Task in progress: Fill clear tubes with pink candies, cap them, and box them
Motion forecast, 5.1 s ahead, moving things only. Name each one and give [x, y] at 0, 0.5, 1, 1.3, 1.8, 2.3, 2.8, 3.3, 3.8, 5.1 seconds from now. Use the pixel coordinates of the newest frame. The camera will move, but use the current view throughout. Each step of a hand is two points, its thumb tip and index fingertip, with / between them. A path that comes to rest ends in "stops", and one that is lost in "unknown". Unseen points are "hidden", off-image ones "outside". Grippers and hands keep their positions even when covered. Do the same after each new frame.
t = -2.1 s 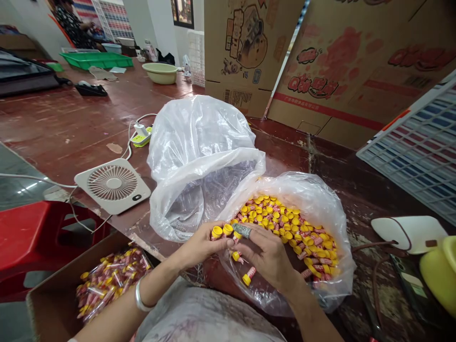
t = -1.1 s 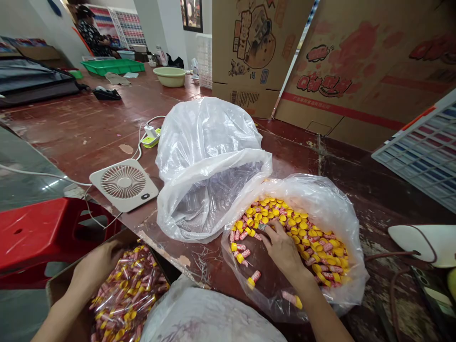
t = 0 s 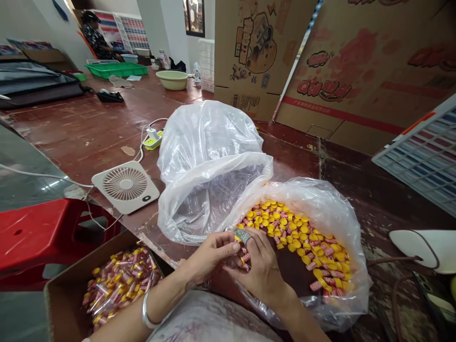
bunch of yellow-capped candy tubes: [239, 242] [202, 207] [222, 236] [231, 240] [223, 232] [202, 205] [237, 251] [235, 252] [229, 253] hidden
left hand: [244, 247]/[241, 252] [199, 204]/[201, 209] [234, 247]/[235, 243] [250, 251]/[250, 251] [235, 242]/[233, 238] [199, 207]/[198, 201] [252, 270]/[251, 263] [243, 265]/[249, 258] [239, 271]/[246, 253] unknown
right hand: [226, 259]/[235, 238] [268, 237]/[267, 242] [258, 237]/[257, 231] [248, 250]/[245, 242] [240, 264]/[249, 235] [255, 292]/[252, 293] [261, 248]/[259, 239] [230, 283]/[243, 240] [232, 271]/[241, 241] [250, 255]/[249, 258]

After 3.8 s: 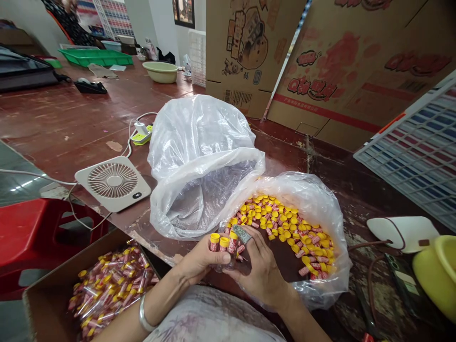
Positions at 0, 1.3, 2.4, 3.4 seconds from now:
clear bag of pink candies with yellow caps: [286, 237] [286, 237] [286, 237] [302, 229]
right hand: [226, 261]/[235, 232] [243, 246]/[242, 249] [401, 250]/[402, 249] [329, 187]/[331, 179]

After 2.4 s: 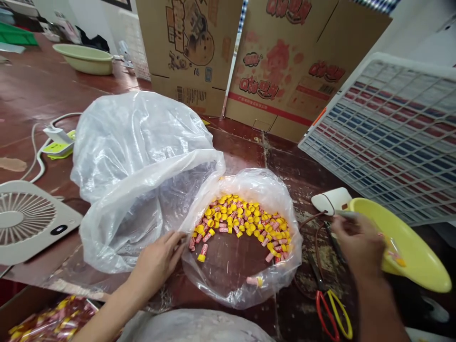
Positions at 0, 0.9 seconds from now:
clear bag of pink candies with yellow caps: [242, 236] [255, 228]
left hand: [187, 243]/[188, 239] [267, 164]/[266, 166]
right hand: [330, 222]/[330, 220] [279, 179]/[280, 171]

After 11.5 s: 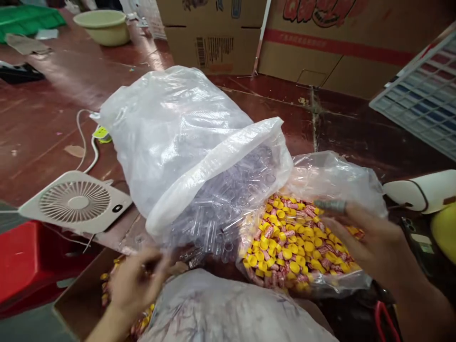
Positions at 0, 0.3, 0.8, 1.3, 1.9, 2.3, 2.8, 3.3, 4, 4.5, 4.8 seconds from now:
bunch of yellow-capped candy tubes: hidden hidden hidden [219, 248] [247, 276] [254, 294] [254, 296] [214, 272] [233, 295] [235, 290] [252, 290]
left hand: [180, 265]/[172, 261] [203, 279]/[194, 274] [217, 284]/[214, 282] [213, 261]/[215, 253] [254, 287]/[256, 280] [260, 292]/[256, 282] [264, 299]/[259, 295] [206, 263]/[224, 252] [255, 300]/[257, 277] [262, 302]/[263, 285] [270, 309]/[273, 300]
right hand: [324, 223]/[326, 220] [315, 272]/[322, 279] [274, 280]/[279, 281] [264, 271]/[272, 278] [287, 282]/[287, 269] [257, 299]/[256, 283] [248, 311]/[248, 283] [294, 260]/[294, 262] [282, 274]/[281, 264] [284, 286]/[281, 272] [255, 314]/[267, 273]

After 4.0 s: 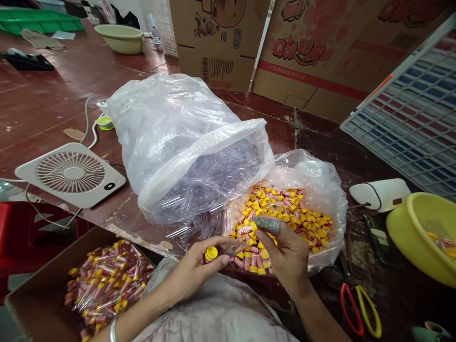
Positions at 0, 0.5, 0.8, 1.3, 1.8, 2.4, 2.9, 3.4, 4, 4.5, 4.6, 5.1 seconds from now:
bunch of yellow-capped candy tubes: [212, 254] [214, 248] [230, 247] [234, 230] [238, 216] [238, 237] hidden hidden hidden hidden hidden hidden
bunch of yellow-capped candy tubes: hidden hidden hidden hidden hidden hidden hidden hidden [270, 215] [249, 245] [251, 246] [235, 235]
left hand: [231, 255]/[235, 243] [236, 252]/[240, 248] [242, 255]/[246, 256] [231, 215]/[241, 212] [248, 219]/[248, 214] [257, 245]/[253, 246] unknown
right hand: [255, 234]/[255, 225] [256, 242]/[254, 231] [230, 268]/[243, 233] [275, 233]/[283, 215] [276, 231]/[277, 232] [235, 259]/[251, 228] [293, 214]/[299, 220] [276, 241]/[287, 247] [296, 239]/[295, 233] [240, 261]/[249, 229] [236, 256]/[248, 234] [276, 232]/[275, 237]

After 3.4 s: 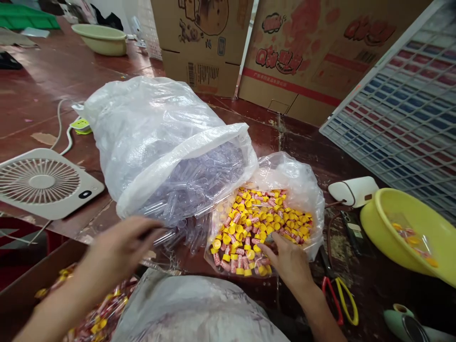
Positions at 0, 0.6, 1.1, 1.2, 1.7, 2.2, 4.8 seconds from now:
bunch of yellow-capped candy tubes: hidden [253, 216] [232, 247] [233, 248] [218, 238] [206, 229] [217, 259]
right hand: [260, 241]/[271, 247] [277, 238]/[277, 232] [223, 263]/[232, 231] [220, 259]/[231, 236] [259, 232]/[259, 237] [248, 233]/[248, 234] [357, 285]/[350, 284]

